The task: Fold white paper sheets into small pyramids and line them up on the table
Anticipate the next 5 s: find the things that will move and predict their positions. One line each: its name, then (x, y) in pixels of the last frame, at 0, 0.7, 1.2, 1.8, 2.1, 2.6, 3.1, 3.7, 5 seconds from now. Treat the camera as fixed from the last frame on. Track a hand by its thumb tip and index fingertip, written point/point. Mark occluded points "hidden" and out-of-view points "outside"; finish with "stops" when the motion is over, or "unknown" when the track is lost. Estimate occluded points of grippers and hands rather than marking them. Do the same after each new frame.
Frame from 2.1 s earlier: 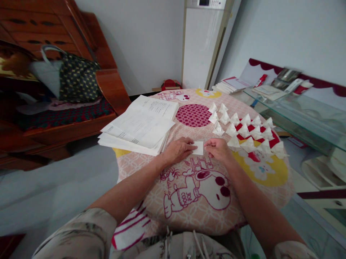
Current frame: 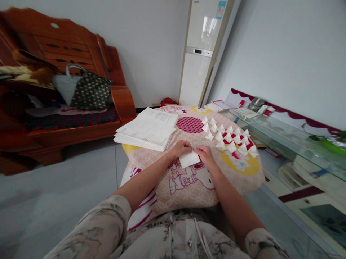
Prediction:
folded white paper sheet: (189, 159) (192, 159) (188, 155) (187, 156) (186, 154) (188, 149) (189, 148) (190, 149) (197, 155)
left hand: (191, 151)/(190, 152) (194, 150)/(191, 153) (191, 147)/(189, 149) (193, 147)/(190, 149) (191, 144)/(187, 146) (190, 140)/(186, 142) (189, 140)/(186, 142) (190, 139)/(188, 144) (189, 156)/(190, 160)
right hand: (194, 150)/(197, 154) (197, 149)/(199, 154) (195, 153)/(196, 156) (194, 153)/(195, 157) (196, 153)/(197, 157) (194, 150)/(195, 154) (200, 147)/(199, 145) (196, 149)/(197, 153) (210, 157)/(205, 155)

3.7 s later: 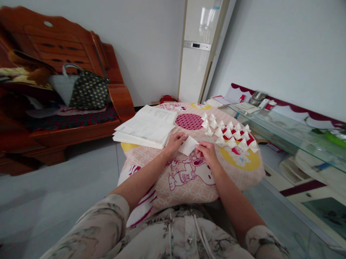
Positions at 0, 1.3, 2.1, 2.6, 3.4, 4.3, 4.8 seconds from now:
folded white paper sheet: (189, 146) (197, 152) (191, 153) (195, 151) stops
left hand: (189, 135)/(187, 141) (188, 152)/(190, 156) (185, 153)/(189, 156) (189, 153)/(190, 155) (191, 150)/(190, 152) stops
right hand: (195, 146)/(196, 149) (209, 153)/(204, 151) (200, 156)/(195, 160) (202, 159)/(196, 163) stops

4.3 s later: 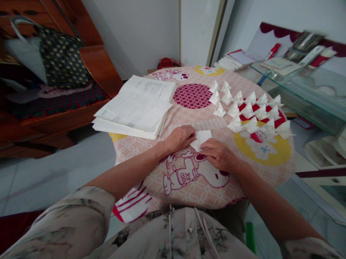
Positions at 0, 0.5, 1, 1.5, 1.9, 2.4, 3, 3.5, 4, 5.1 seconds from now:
left hand: (195, 138)/(193, 139) (195, 138)/(192, 139) (194, 138)/(193, 139) (194, 137)/(192, 138) (192, 136)/(191, 139) (186, 150)/(190, 147) (189, 147)/(192, 146) (190, 151)/(195, 147) (189, 156)/(198, 156) (189, 158)/(197, 154)
right hand: (206, 154)/(200, 159) (208, 153)/(200, 157) (205, 154)/(196, 155) (205, 154)/(196, 156) (205, 152)/(196, 156) (205, 151)/(195, 152) (205, 151)/(196, 152) (212, 148)/(203, 149) (207, 148)/(206, 151) (202, 142)/(202, 145)

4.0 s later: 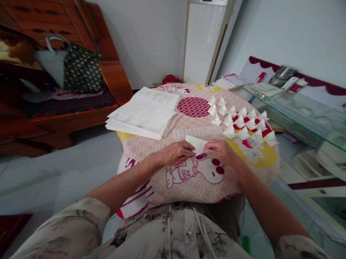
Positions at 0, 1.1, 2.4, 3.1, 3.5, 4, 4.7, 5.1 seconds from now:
right hand: (205, 150)/(204, 153) (201, 146)/(200, 148) (202, 144)/(201, 147) (203, 141)/(203, 144) (205, 148)/(201, 149) (201, 152)/(198, 150) (212, 140)/(209, 140) (201, 148)/(196, 147)

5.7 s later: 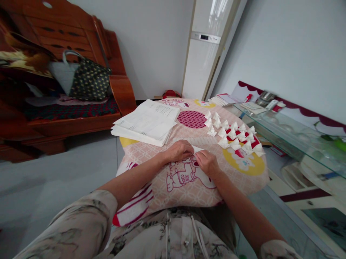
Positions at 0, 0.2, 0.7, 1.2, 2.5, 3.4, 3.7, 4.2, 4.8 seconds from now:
left hand: (193, 154)/(192, 156) (195, 152)/(194, 154) (194, 150)/(192, 151) (195, 148)/(197, 147) (192, 142)/(192, 145) (196, 170)/(198, 166) (195, 170)/(198, 167) (195, 169)/(198, 167) (195, 170)/(199, 163)
right hand: (195, 155)/(195, 159) (198, 153)/(196, 157) (203, 151)/(198, 153) (205, 149)/(200, 151) (209, 150)/(205, 151) (202, 152)/(196, 146) (204, 153)/(198, 148) (207, 150)/(201, 145) (201, 151)/(197, 152)

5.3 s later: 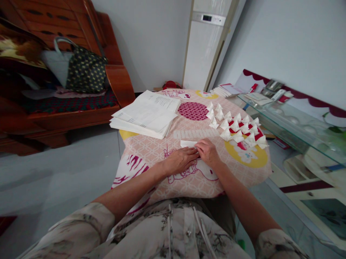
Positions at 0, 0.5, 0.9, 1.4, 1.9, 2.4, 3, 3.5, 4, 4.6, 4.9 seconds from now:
folded white paper sheet: (191, 145) (191, 145) (192, 144) (194, 148) (193, 148) (196, 148) (194, 149) (195, 150) (197, 152) (196, 154) (197, 151)
left hand: (196, 163)/(201, 158) (194, 163)/(198, 161) (195, 160)/(201, 150) (191, 160)/(194, 151) (192, 161)/(195, 152) (192, 161)/(194, 152) (188, 144)/(188, 139) (189, 150)/(188, 149) (191, 149)/(193, 148) (191, 151)/(190, 153) (183, 149)/(185, 151)
right hand: (198, 147)/(193, 150) (197, 150)/(194, 155) (198, 153)/(194, 156) (200, 148)/(196, 148) (196, 147)/(196, 148) (206, 144)/(206, 144) (201, 148)/(201, 142) (202, 149)/(202, 142) (203, 149)/(207, 152) (201, 150)/(204, 152) (204, 148)/(206, 150)

